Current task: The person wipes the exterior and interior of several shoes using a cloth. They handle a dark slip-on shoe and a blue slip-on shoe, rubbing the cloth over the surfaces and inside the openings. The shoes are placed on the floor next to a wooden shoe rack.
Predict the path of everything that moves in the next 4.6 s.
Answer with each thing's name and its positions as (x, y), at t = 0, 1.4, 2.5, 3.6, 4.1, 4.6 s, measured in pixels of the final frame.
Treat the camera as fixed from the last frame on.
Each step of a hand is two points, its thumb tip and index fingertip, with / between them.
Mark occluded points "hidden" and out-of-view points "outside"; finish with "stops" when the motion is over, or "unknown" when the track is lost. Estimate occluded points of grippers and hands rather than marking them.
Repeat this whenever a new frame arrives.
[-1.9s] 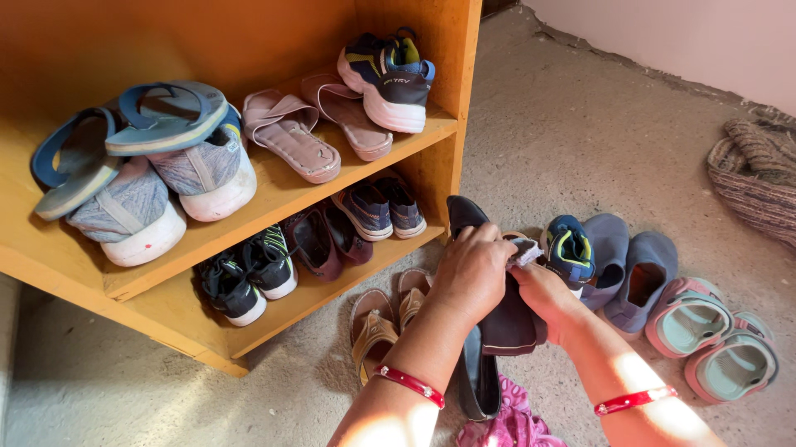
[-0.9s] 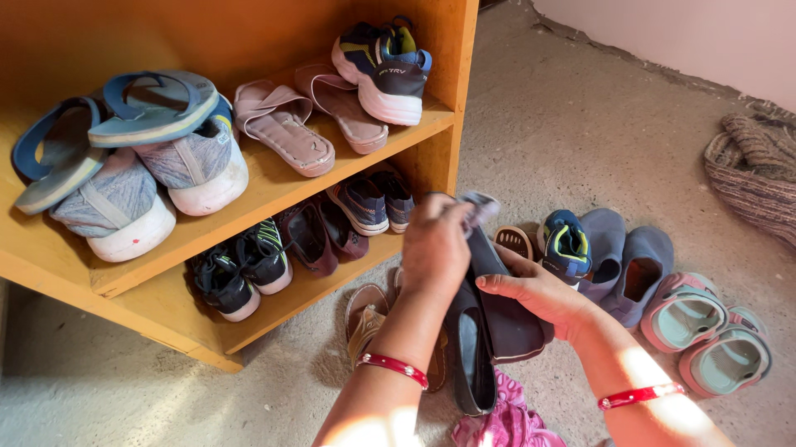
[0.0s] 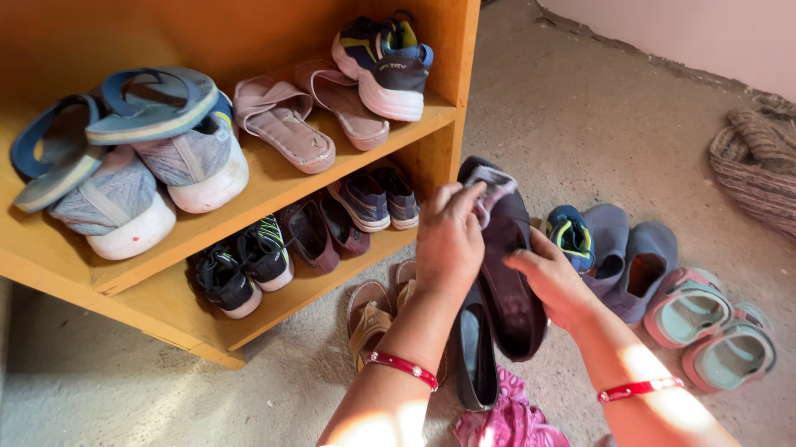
dark slip-on flat shoe: (506, 261) (546, 241) (556, 230) (528, 257) (506, 302) (512, 307)
grey-lilac wiping cloth: (491, 190) (518, 245) (517, 223) (499, 277) (492, 325) (509, 328)
left hand: (469, 216)/(477, 193) (522, 246)/(509, 237) (512, 239)/(507, 234) (527, 291)/(500, 280) (504, 349)/(484, 329) (511, 350)/(495, 329)
right hand: (506, 256)/(498, 229) (548, 233)/(533, 236) (555, 227)/(525, 236) (540, 278)/(534, 275) (513, 328)/(512, 322) (519, 335)/(525, 322)

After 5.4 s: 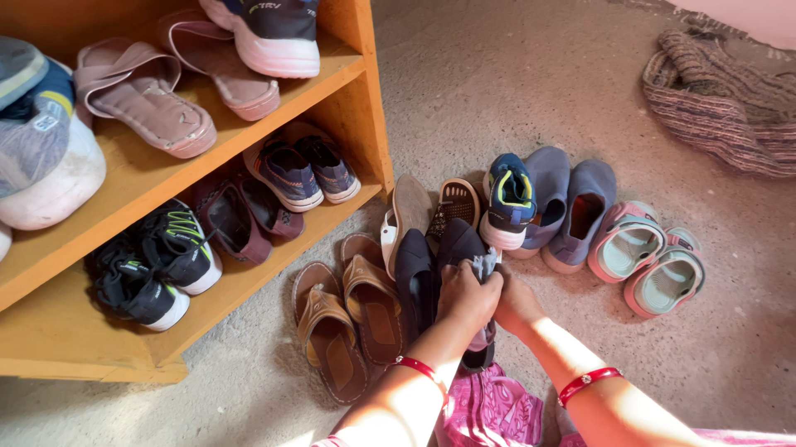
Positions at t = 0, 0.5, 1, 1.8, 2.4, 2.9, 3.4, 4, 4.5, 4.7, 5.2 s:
blue slip-on shoe: (581, 214) (581, 214) (581, 214) (600, 206) (605, 145) (463, 166) (450, 180) (460, 261) (454, 279) (455, 278) (441, 292)
grey-lilac wiping cloth: (485, 266) (542, 228) (565, 213) (576, 209) (544, 216) (428, 284) (388, 277) (427, 147) (421, 169) (437, 166) (462, 183)
left hand: (492, 273)/(472, 271) (532, 238)/(528, 236) (558, 229)/(560, 225) (572, 225)/(568, 223) (546, 167)/(537, 179) (443, 217)/(440, 226) (386, 221)/(392, 220) (418, 173)/(414, 144) (401, 185)/(413, 162) (406, 183)/(424, 157) (438, 201)/(454, 174)
right hand: (482, 291)/(491, 267) (532, 248)/(539, 242) (563, 235)/(568, 225) (583, 222)/(585, 214) (587, 177)/(588, 175) (453, 273)/(445, 255) (519, 142)/(461, 161) (449, 214)/(477, 181) (433, 228)/(452, 204) (439, 219)/(459, 202) (446, 237)/(454, 220)

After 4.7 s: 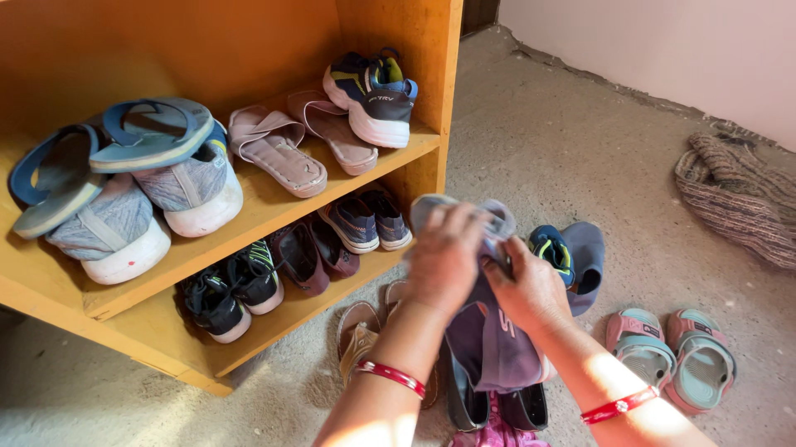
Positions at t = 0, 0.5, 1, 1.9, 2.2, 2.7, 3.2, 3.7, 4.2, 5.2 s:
blue slip-on shoe: (490, 317) (475, 329) (485, 309) (490, 276) (479, 276) (489, 268) (493, 269) (494, 268) (493, 269) (500, 276)
grey-lilac wiping cloth: (494, 222) (512, 237) (512, 229) (486, 212) (449, 274) (447, 265) (448, 237) (443, 232) (456, 213) (489, 183)
left hand: (469, 232)/(484, 215) (492, 249)/(507, 230) (489, 242)/(501, 233) (474, 233)/(482, 213) (447, 250)/(451, 244) (434, 238)/(429, 235) (458, 252)/(447, 230) (458, 255)/(452, 240) (459, 232)/(464, 213) (476, 226)/(483, 199)
right hand: (487, 263)/(503, 252) (489, 279)/(496, 266) (487, 275)/(502, 240) (498, 257)/(508, 216) (498, 259)/(504, 219) (517, 240)/(532, 208) (518, 233)/(536, 212) (517, 237)/(536, 213) (510, 241)/(521, 210) (513, 238)/(525, 209)

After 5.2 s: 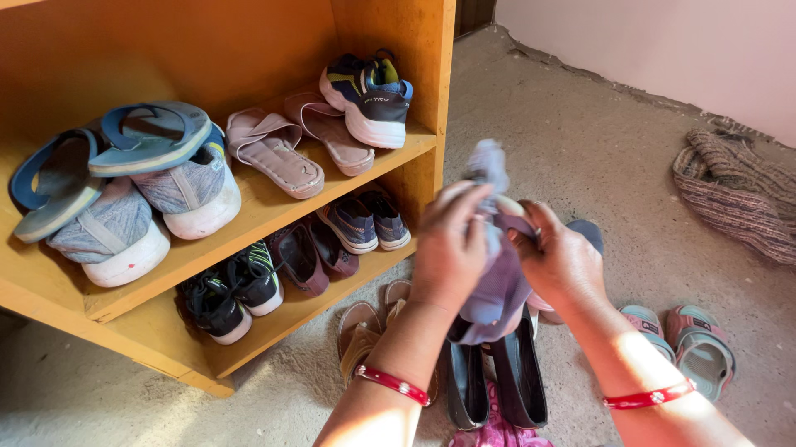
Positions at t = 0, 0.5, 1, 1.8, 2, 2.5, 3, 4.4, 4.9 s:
blue slip-on shoe: (500, 273) (502, 272) (510, 281) (500, 261) (512, 274) (495, 261) (466, 288) (472, 266) (474, 267)
grey-lilac wiping cloth: (488, 180) (498, 176) (507, 201) (460, 215) (499, 220) (488, 232) (492, 252) (509, 214) (523, 215)
left hand: (475, 223)/(482, 196) (477, 223)/(485, 195) (501, 234)/(497, 215) (472, 244)/(469, 223) (505, 250)/(503, 227) (493, 235)/(468, 202) (463, 234)/(456, 199) (448, 203)/(439, 192) (449, 202)/(442, 191)
right hand: (512, 235)/(524, 205) (517, 231)/(526, 202) (522, 232)/(536, 203) (516, 233)/(534, 207) (521, 233)/(528, 199) (504, 268)/(504, 214) (498, 289)/(492, 236) (510, 237)/(523, 189) (522, 228)/(537, 191)

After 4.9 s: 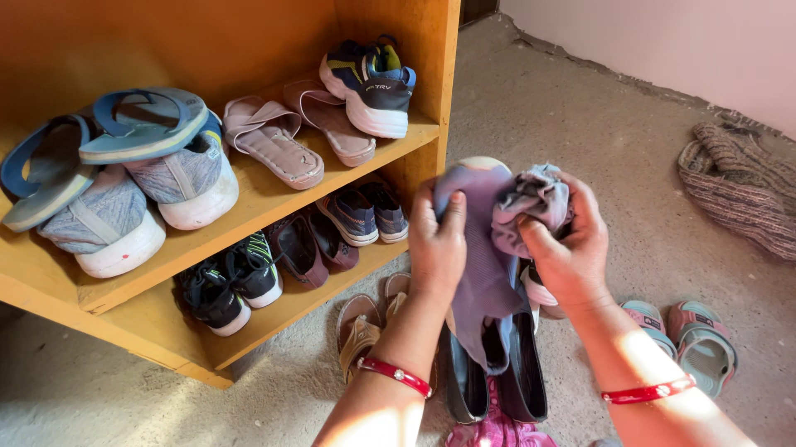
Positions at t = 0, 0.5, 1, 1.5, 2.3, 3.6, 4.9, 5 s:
blue slip-on shoe: (479, 261) (479, 278) (493, 308) (492, 307) (512, 260) (511, 247) (512, 236) (520, 233)
grey-lilac wiping cloth: (531, 209) (523, 210) (505, 221) (479, 226) (477, 265) (521, 229) (526, 242) (536, 267)
left hand: (455, 194)/(447, 183) (467, 205)/(459, 190) (508, 225)/(488, 186) (473, 208)/(472, 192) (486, 229)/(469, 235) (541, 228)/(515, 208) (527, 252)/(527, 247) (538, 278)/(540, 269)
right hand: (530, 222)/(546, 184) (504, 234)/(542, 184) (499, 256)/(528, 199) (488, 280)/(499, 206) (530, 214)/(536, 189) (542, 217)/(523, 221) (536, 215)/(508, 228) (551, 221)/(526, 223)

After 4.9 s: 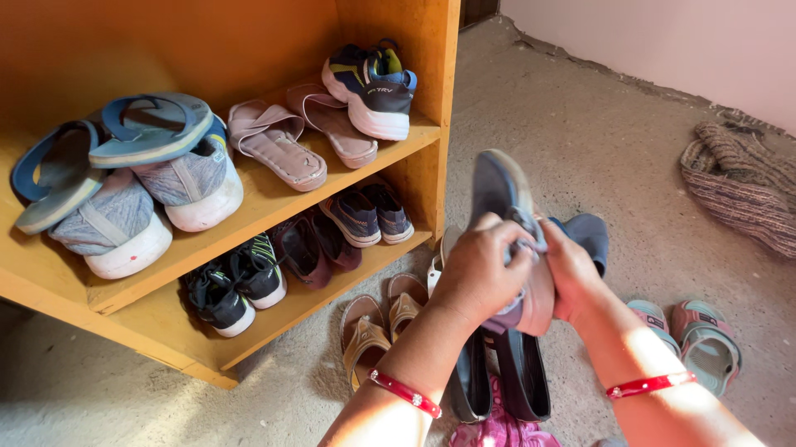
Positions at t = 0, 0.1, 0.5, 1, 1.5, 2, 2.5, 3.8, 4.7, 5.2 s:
blue slip-on shoe: (511, 236) (519, 233) (518, 220) (524, 215) (531, 217) (512, 211) (507, 218) (558, 228) (539, 230) (522, 207)
grey-lilac wiping cloth: (525, 242) (535, 267) (546, 239) (560, 241) (547, 231) (505, 275) (498, 305) (525, 238) (508, 229) (488, 208)
left hand: (526, 253)/(526, 247) (537, 278)/(539, 269) (554, 262)/(547, 255) (557, 278)/(561, 253) (537, 265)/(543, 245) (529, 295)/(505, 260) (515, 234)/(515, 244) (514, 235)/(509, 226) (515, 234)/(511, 211) (500, 210)/(485, 189)
right hand: (535, 215)/(507, 228) (550, 221)/(525, 223) (550, 218)/(530, 225) (568, 210)/(547, 214) (571, 217)/(541, 212) (557, 233)/(533, 194) (532, 234)/(522, 218) (553, 227)/(534, 233) (544, 228)/(524, 234) (544, 215)/(526, 212)

